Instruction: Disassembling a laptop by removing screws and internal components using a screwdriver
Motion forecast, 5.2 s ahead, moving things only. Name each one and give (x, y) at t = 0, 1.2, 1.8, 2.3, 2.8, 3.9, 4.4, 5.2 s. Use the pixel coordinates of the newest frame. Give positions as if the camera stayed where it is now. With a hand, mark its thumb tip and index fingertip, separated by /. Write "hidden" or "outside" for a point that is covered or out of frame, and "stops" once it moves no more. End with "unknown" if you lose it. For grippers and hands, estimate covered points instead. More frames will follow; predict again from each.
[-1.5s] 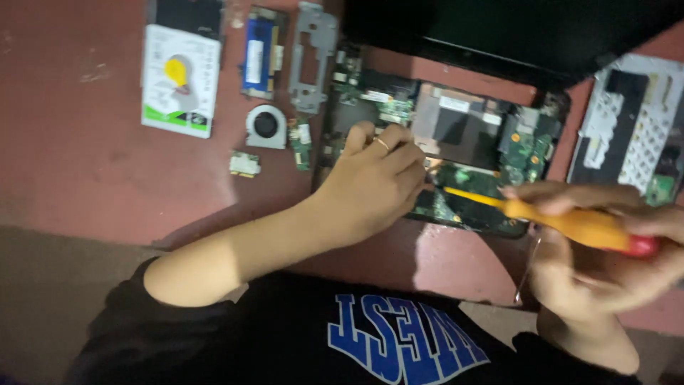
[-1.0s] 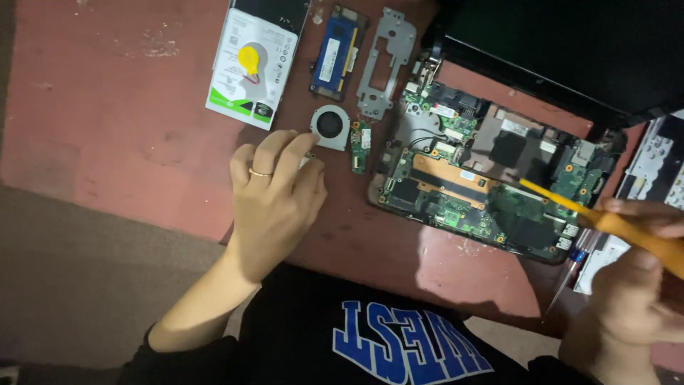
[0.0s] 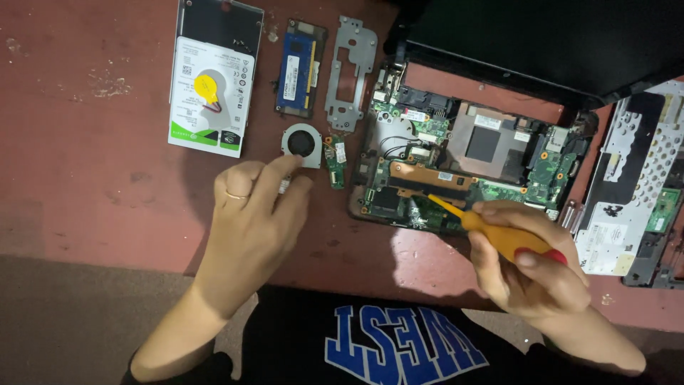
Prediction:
yellow screwdriver with red cap: (500, 235) (523, 203) (500, 206) (504, 214) (509, 210) (522, 203) (555, 200) (523, 206)
left hand: (297, 187)/(304, 183) (493, 239)/(501, 201) (477, 222)/(487, 202) (480, 222)/(481, 203) (470, 200)/(483, 191) (417, 196)/(429, 176) (427, 192)/(434, 181) (305, 180)/(309, 178)
right hand: (476, 236)/(523, 254) (543, 229)/(539, 180) (501, 231)/(488, 190) (484, 249)/(502, 190) (514, 227)/(493, 201) (536, 215)/(555, 210) (569, 211)/(598, 211) (519, 222)/(577, 205)

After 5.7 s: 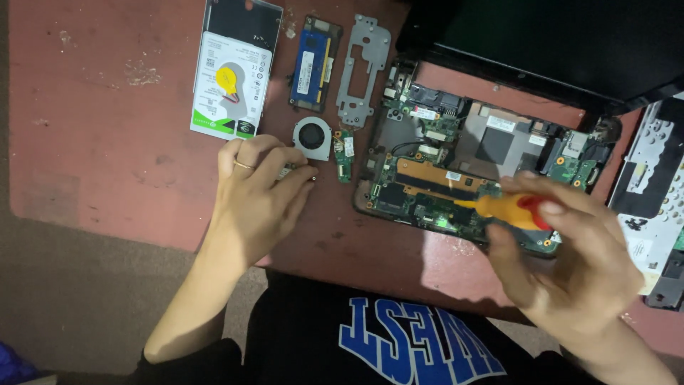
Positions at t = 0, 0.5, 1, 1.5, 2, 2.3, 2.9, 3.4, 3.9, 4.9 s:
yellow screwdriver with red cap: (504, 209) (531, 206) (510, 186) (514, 181) (514, 182) (508, 183) (509, 185) (486, 181) (500, 194) (514, 169)
left hand: (310, 176)/(313, 167) (391, 212)/(400, 188) (415, 211)/(417, 193) (414, 209)/(416, 193) (414, 208)/(416, 192) (415, 207)/(416, 191) (414, 209)/(418, 192) (411, 208)/(414, 193) (462, 177)/(481, 176) (482, 185)/(494, 160)
right hand: (497, 229)/(544, 201) (509, 199)/(604, 221) (470, 191)/(551, 185) (475, 169)/(579, 181) (476, 169)/(569, 184) (473, 173)/(558, 184) (478, 169)/(554, 183) (453, 196)/(500, 185) (509, 192)/(481, 182) (508, 199)/(531, 143)

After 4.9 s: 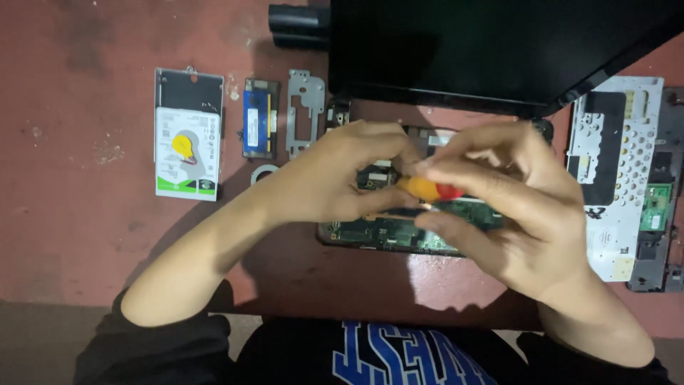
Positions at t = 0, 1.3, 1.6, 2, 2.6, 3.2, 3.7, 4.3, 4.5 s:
yellow screwdriver with red cap: (423, 189) (419, 196) (417, 191) (424, 198) (439, 199) (485, 209) (432, 251) (423, 238) (414, 230)
left hand: (413, 205)/(419, 180) (404, 205)/(421, 175) (410, 208)/(414, 186) (409, 215)/(421, 193) (380, 192)/(372, 189) (358, 195)/(349, 195) (267, 219)/(261, 218) (259, 226)/(267, 210) (254, 229)/(261, 212)
right hand: (426, 217)/(430, 166) (409, 231)/(414, 170) (397, 222)/(432, 162) (410, 223)/(418, 168) (457, 209)/(430, 184) (485, 221)/(483, 186) (437, 262)/(457, 231) (414, 256)/(436, 216) (402, 245)/(426, 210)

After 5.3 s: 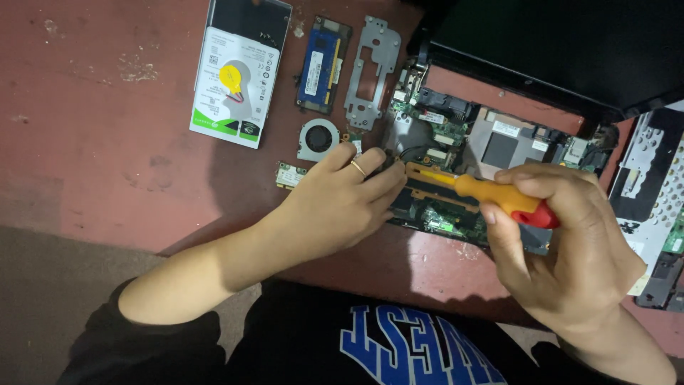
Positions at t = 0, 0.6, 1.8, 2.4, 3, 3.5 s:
yellow screwdriver with red cap: (492, 194) (494, 194) (471, 171) (491, 198) (493, 211) (495, 197)
left hand: (396, 206)/(404, 172) (396, 194)/(404, 170) (393, 211)/(401, 176) (392, 220)/(406, 179) (466, 209)/(478, 170) (476, 200)/(476, 171)
right hand: (490, 202)/(526, 178) (490, 199)/(525, 179) (479, 182)/(479, 170) (488, 214)/(494, 190) (477, 233)/(492, 183) (490, 209)/(499, 170)

